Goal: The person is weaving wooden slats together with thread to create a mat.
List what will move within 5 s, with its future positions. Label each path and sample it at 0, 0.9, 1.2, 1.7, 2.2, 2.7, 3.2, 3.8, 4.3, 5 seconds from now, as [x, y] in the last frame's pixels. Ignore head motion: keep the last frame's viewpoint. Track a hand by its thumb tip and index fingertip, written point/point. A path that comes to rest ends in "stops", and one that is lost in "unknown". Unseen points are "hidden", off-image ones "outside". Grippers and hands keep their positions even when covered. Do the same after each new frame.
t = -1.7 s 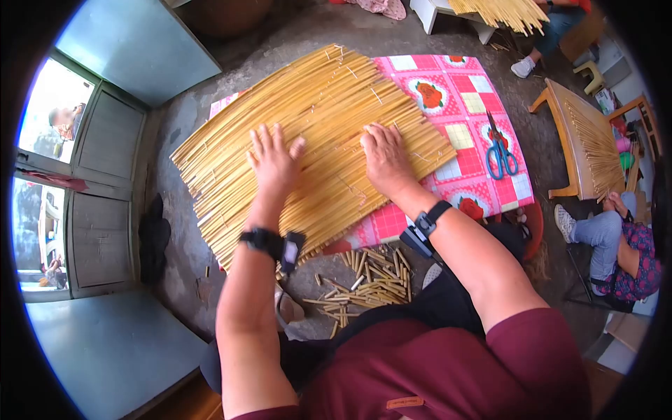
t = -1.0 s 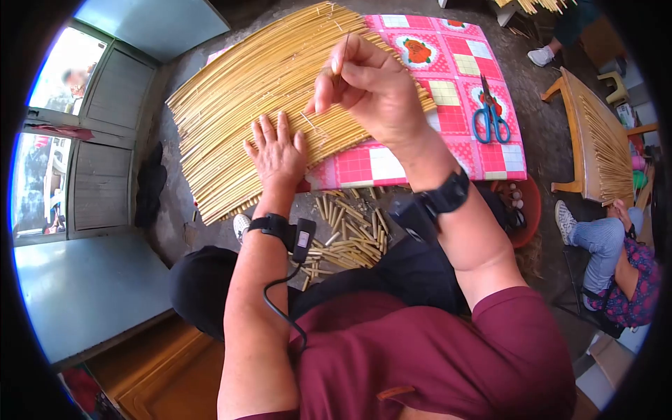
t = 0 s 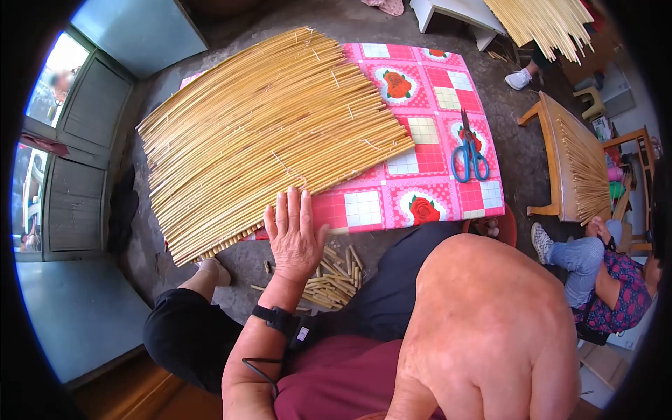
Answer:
left hand: [322, 226]/[303, 194] [324, 215]/[305, 185] [320, 218]/[305, 189] [287, 229]/[269, 205] [287, 223]/[268, 197] [288, 219]/[271, 198] [263, 161]/[242, 147] stops
right hand: [550, 412]/[527, 396] [330, 162]/[332, 156] [332, 191]/[327, 178] [329, 189]/[324, 174] [331, 191]/[326, 173] [333, 193]/[327, 174] [332, 192]/[325, 172] [320, 180]/[317, 170] [322, 155]/[323, 150] [290, 142]/[290, 131]

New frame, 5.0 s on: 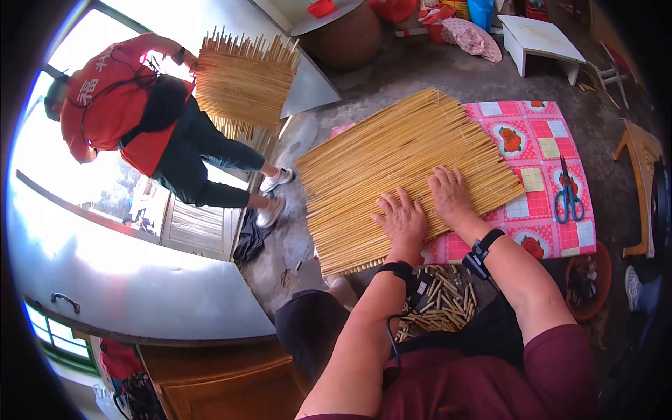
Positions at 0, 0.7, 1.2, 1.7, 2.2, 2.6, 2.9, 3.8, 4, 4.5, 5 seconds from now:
long sewing needle with thread: hidden [455, 174] [515, 196] [507, 198] [502, 203] [499, 206] [481, 224] hidden hidden hidden hidden
left hand: [415, 202]/[397, 189] [416, 202]/[396, 189] [414, 201]/[397, 189] [443, 266]/[442, 243] [444, 249]/[432, 227] [444, 252]/[431, 230] [465, 250]/[459, 239] [473, 285]/[469, 296] [430, 335]/[422, 336] [429, 339]/[427, 328] [445, 329]/[446, 317]
right hand: [434, 189]/[434, 180] [452, 189]/[455, 186] [514, 199]/[512, 197] [508, 202]/[507, 206] [497, 212]/[495, 214] [498, 212]/[499, 215] [482, 237]/[485, 237] [502, 200]/[501, 201] [532, 191]/[529, 195] [589, 189]/[587, 194] [591, 212]/[589, 214]

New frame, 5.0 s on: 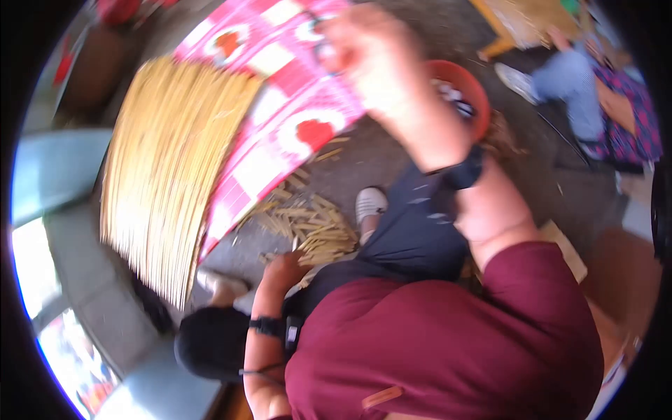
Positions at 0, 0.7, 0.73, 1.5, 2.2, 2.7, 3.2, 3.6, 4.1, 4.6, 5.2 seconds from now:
left hand: [311, 266]/[304, 252] [295, 267]/[289, 254] [293, 269]/[287, 257] [328, 248]/[308, 214] [351, 240]/[345, 198] [351, 240]/[345, 199] unknown
right hand: [331, 32]/[330, 37] [451, 124]/[445, 123] [455, 131]/[449, 131] [454, 123]/[453, 123] [494, 94]/[493, 93] [458, 134]/[456, 134] [452, 132]/[450, 130] [444, 133]/[443, 131] [450, 135]/[448, 135] [450, 137]/[449, 138] [444, 138]/[443, 140]

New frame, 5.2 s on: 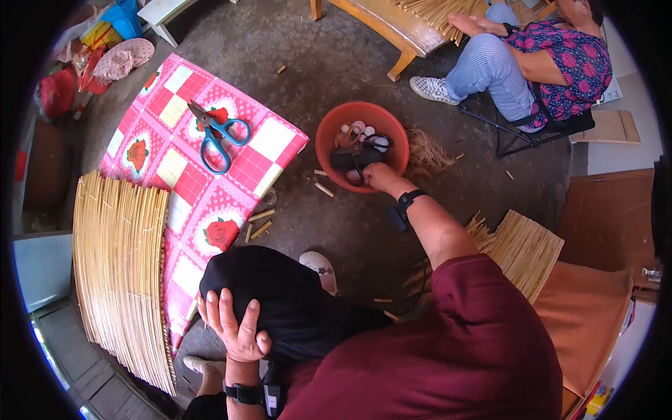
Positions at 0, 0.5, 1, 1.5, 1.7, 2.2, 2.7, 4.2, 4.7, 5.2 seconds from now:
small gray-white ball of thread: hidden hidden [244, 326] [114, 369] [109, 360] [116, 335] [126, 336] [128, 336] [129, 340] [110, 329]
long sewing needle with thread: hidden hidden [279, 305] [94, 361] [98, 354] [109, 324] hidden [95, 258] [110, 198] [101, 253]
left hand: [267, 333]/[253, 300] [262, 337]/[252, 306] [238, 346]/[218, 327] [119, 376]/[106, 355] [113, 368]/[99, 348] [127, 338]/[114, 323] [135, 334]/[123, 322] [125, 338]/[123, 330] [135, 342]/[124, 328] [133, 341]/[131, 330]
right hand: [367, 179]/[366, 181] [378, 168]/[378, 169] [281, 304]/[279, 309] [104, 373]/[106, 369] [99, 354]/[98, 353] [115, 327]/[108, 324] [117, 317]/[120, 316] [89, 252]/[94, 256] [100, 181]/[101, 188] [91, 244]/[96, 247]

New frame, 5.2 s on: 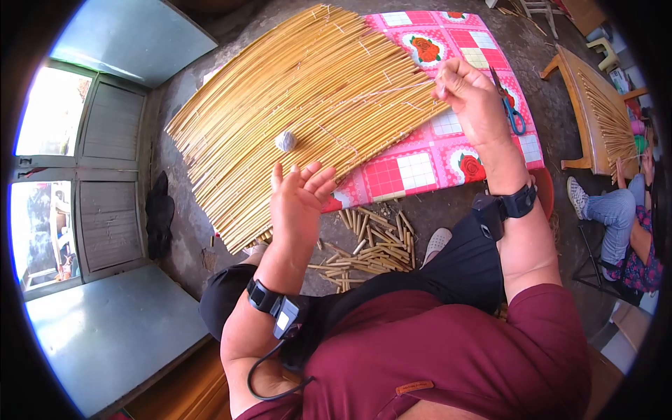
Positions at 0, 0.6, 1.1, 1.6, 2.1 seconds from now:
long sewing needle with thread: [441, 84] [360, 152] [359, 125] [323, 170] [310, 167]
left hand: [299, 169]/[297, 158] [351, 167]/[351, 166] [318, 157]/[322, 160] [324, 200]/[329, 201] [257, 323]/[322, 333]
right hand: [444, 69]/[438, 74] [363, 151]/[372, 142] [360, 128]/[366, 128] [324, 176]/[326, 180] [312, 167]/[314, 172]

